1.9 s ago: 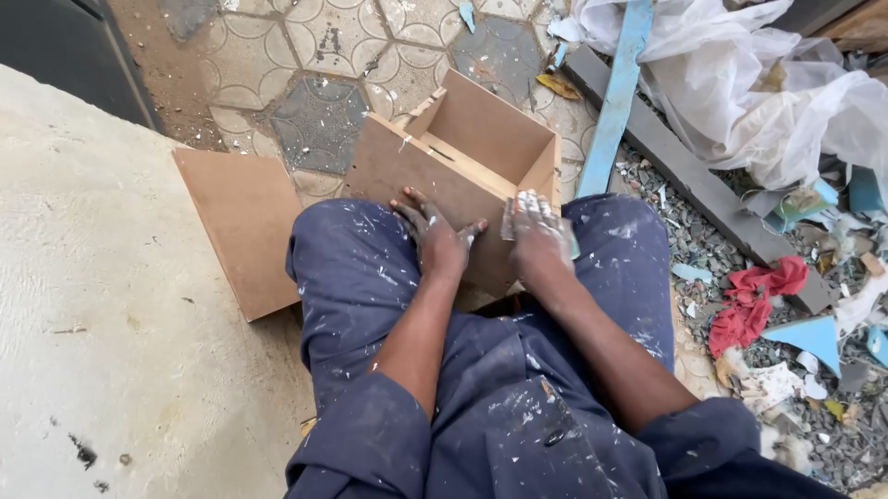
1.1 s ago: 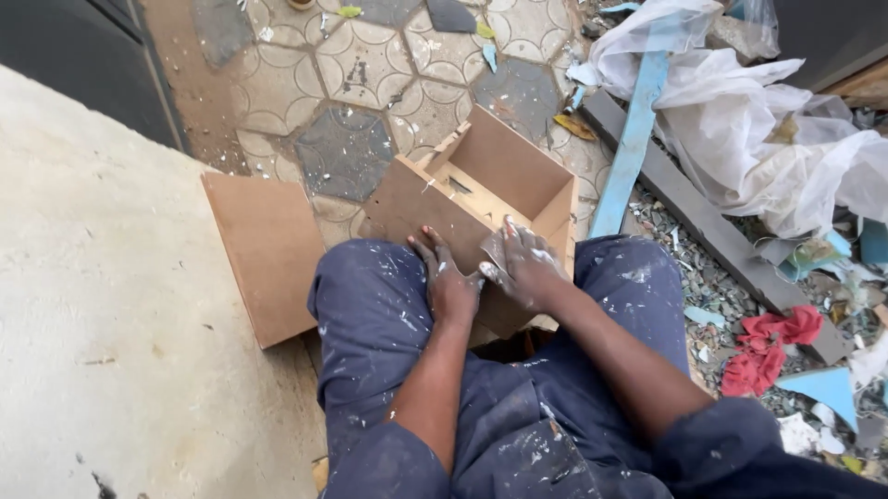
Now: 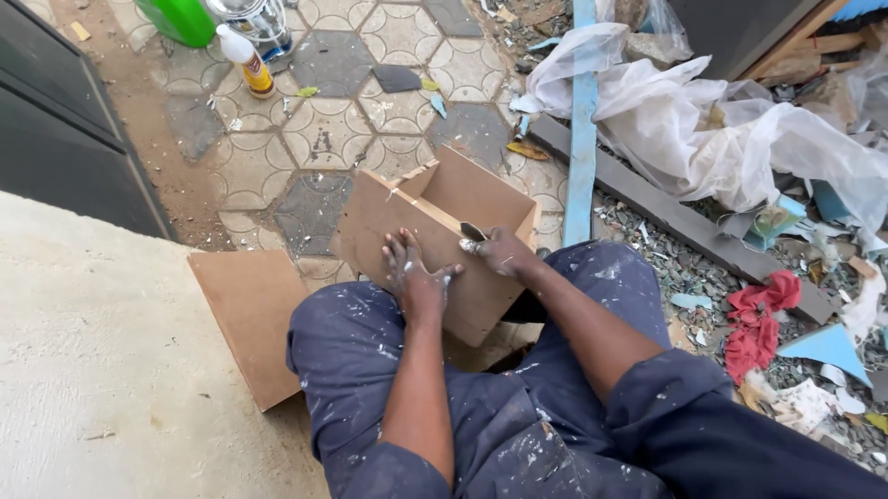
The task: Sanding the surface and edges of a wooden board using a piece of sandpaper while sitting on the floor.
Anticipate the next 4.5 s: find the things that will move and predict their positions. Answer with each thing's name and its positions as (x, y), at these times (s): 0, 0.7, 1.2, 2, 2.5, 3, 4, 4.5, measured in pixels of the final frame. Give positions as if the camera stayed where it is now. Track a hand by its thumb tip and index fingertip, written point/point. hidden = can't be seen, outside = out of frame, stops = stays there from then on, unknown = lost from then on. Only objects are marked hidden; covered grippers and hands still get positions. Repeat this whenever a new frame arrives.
open wooden box: (437, 238) (422, 237) (412, 233) (405, 234) (402, 230) (403, 233) (411, 242) (416, 234)
folded piece of sandpaper: (473, 236) (468, 239) (452, 259) (424, 184) (411, 145) (411, 160) (486, 264) (488, 302)
left hand: (460, 269)/(404, 230) (430, 239)/(385, 236) (413, 236)/(367, 233) (406, 249)/(385, 232) (400, 249)/(385, 238) (397, 255)/(382, 238) (424, 269)/(392, 255) (449, 273)/(418, 250)
right hand: (471, 252)/(470, 258) (459, 256)/(455, 254) (440, 274)/(436, 266) (413, 191)/(436, 191) (398, 145)/(435, 121) (401, 168)/(423, 149) (482, 270)/(476, 246) (479, 296)/(484, 258)

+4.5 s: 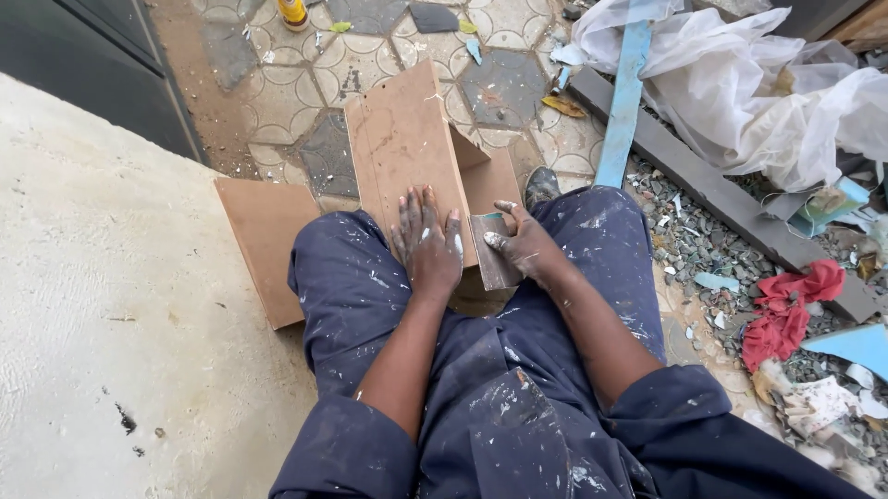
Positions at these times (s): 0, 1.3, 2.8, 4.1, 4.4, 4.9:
folded piece of sandpaper: (493, 249) (474, 238) (484, 239) (488, 250) (483, 252) (512, 253)
right hand: (484, 242)/(494, 205) (464, 260)/(472, 250) (482, 272)/(489, 268) (490, 278)/(489, 271) (492, 283)/(489, 280) (519, 261)/(512, 245)

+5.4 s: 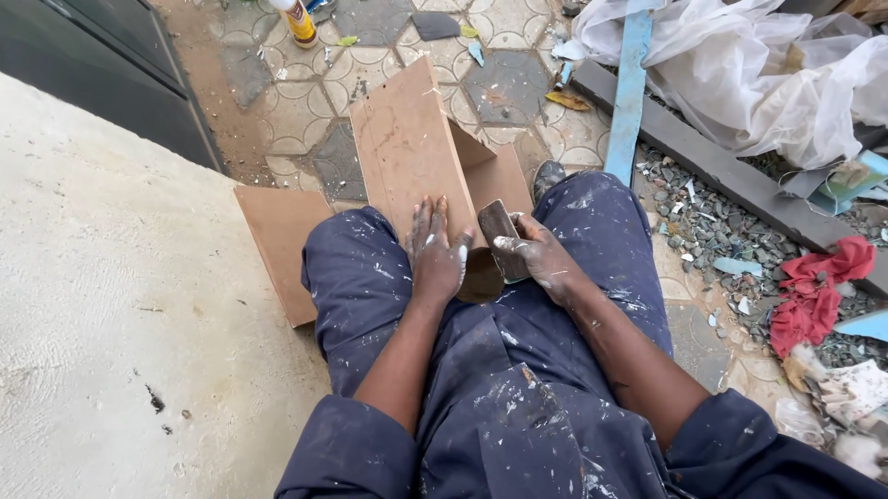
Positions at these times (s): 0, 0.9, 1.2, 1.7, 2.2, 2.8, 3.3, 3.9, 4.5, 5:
open wooden box: (427, 161) (416, 171) (411, 164) (401, 162) (406, 163) (415, 159) (424, 165) (432, 165) stops
folded piece of sandpaper: (501, 238) (464, 157) (488, 221) (477, 198) (482, 194) (482, 227) (480, 226) (506, 239) (491, 232) (487, 220)
left hand: (470, 227)/(442, 199) (432, 202)/(429, 189) (407, 200)/(420, 185) (414, 199)/(410, 183) (425, 197)/(417, 184) (438, 201)/(426, 187) (438, 198)/(430, 187) (476, 205)/(435, 184) (471, 211)/(439, 186) (467, 210)/(438, 186)
right hand: (495, 244)/(494, 227) (462, 175)/(462, 151) (457, 242)/(486, 216) (461, 215)/(477, 186) (471, 212)/(470, 178) (448, 227)/(478, 212) (442, 233)/(478, 203) (507, 258)/(501, 258) (500, 253)/(499, 256) (498, 237)/(495, 244)

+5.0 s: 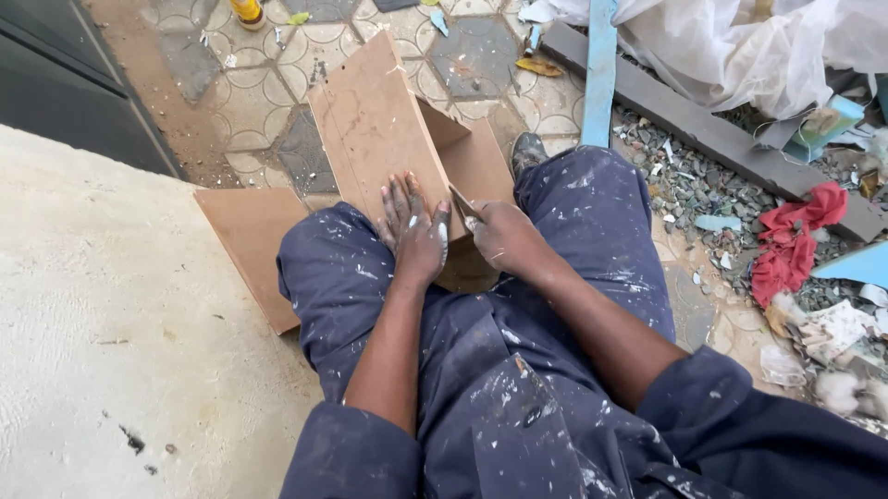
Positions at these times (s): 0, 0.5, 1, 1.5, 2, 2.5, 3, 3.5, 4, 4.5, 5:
folded piece of sandpaper: (465, 208) (461, 177) (478, 200) (467, 189) (456, 172) (472, 207) (450, 148) (468, 232) (468, 217) (474, 237) (466, 225)
left hand: (442, 198)/(408, 174) (446, 204)/(411, 181) (444, 203)/(411, 179) (447, 202)/(411, 177) (446, 202)/(412, 178) (446, 205)/(412, 184) (451, 203)/(416, 180) (446, 219)/(417, 181) (445, 212)/(415, 181) stops
right hand: (478, 226)/(475, 233) (457, 176)/(450, 181) (472, 203)/(475, 200) (482, 213)/(472, 214) (456, 193)/(452, 144) (478, 207)/(475, 224) (455, 189)/(459, 176) (472, 252)/(474, 242) (473, 240)/(465, 226) (481, 266)/(472, 257) (473, 253)/(463, 238)

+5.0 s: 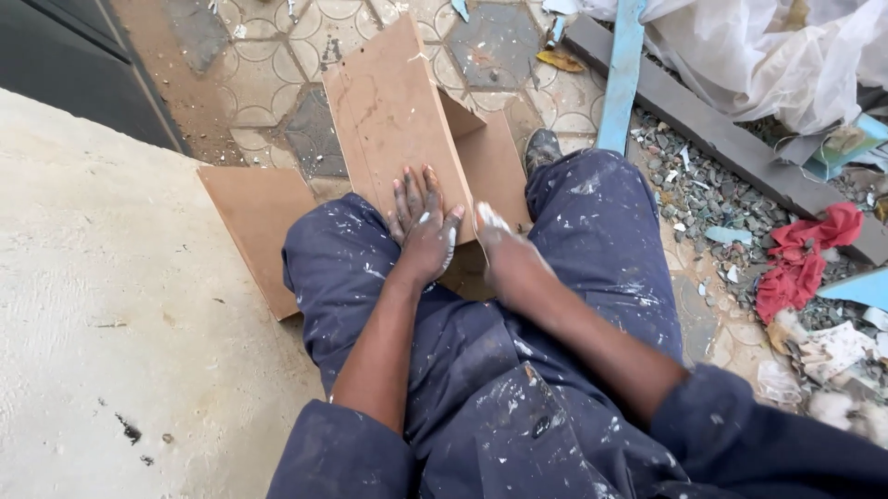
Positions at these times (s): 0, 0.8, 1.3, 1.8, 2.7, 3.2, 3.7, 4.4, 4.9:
open wooden box: (412, 136) (417, 131) (420, 131) (419, 137) (411, 152) (411, 146) (403, 141) (406, 147) (410, 157)
folded piece of sandpaper: (483, 225) (486, 206) (484, 225) (486, 225) (488, 215) (478, 214) (456, 185) (460, 186) (480, 210)
left hand: (457, 204)/(427, 169) (458, 199)/(427, 164) (455, 195)/(424, 162) (457, 198)/(424, 166) (465, 207)/(427, 171) (433, 175)/(400, 157) (434, 173)/(395, 150) (433, 172)/(380, 171) (464, 208)/(412, 196)
right hand: (489, 254)/(479, 237) (490, 230)/(480, 202) (480, 256)/(480, 249) (492, 255)/(479, 239) (488, 240)/(475, 201) (473, 214)/(459, 194) (460, 174)/(456, 154) (448, 196)/(435, 194) (473, 234)/(465, 201)

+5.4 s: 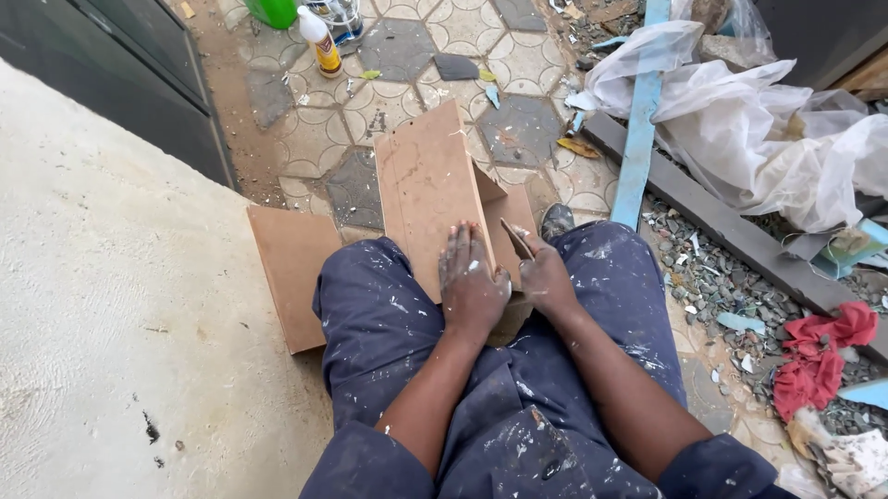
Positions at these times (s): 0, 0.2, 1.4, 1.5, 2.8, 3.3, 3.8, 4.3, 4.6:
folded piece of sandpaper: (518, 241) (516, 243) (493, 230) (495, 231) (494, 229) (494, 231) (493, 217) (499, 232) (500, 233)
left hand: (499, 270)/(474, 228) (490, 233)/(464, 199) (478, 216)/(452, 188) stops
right hand: (523, 263)/(507, 234) (520, 270)/(509, 235) (498, 243)/(482, 211) (500, 246)/(483, 215) (501, 252)/(483, 223) (493, 245)/(476, 210) (489, 220)/(487, 192) (486, 235)/(489, 208) (486, 228)/(487, 207)

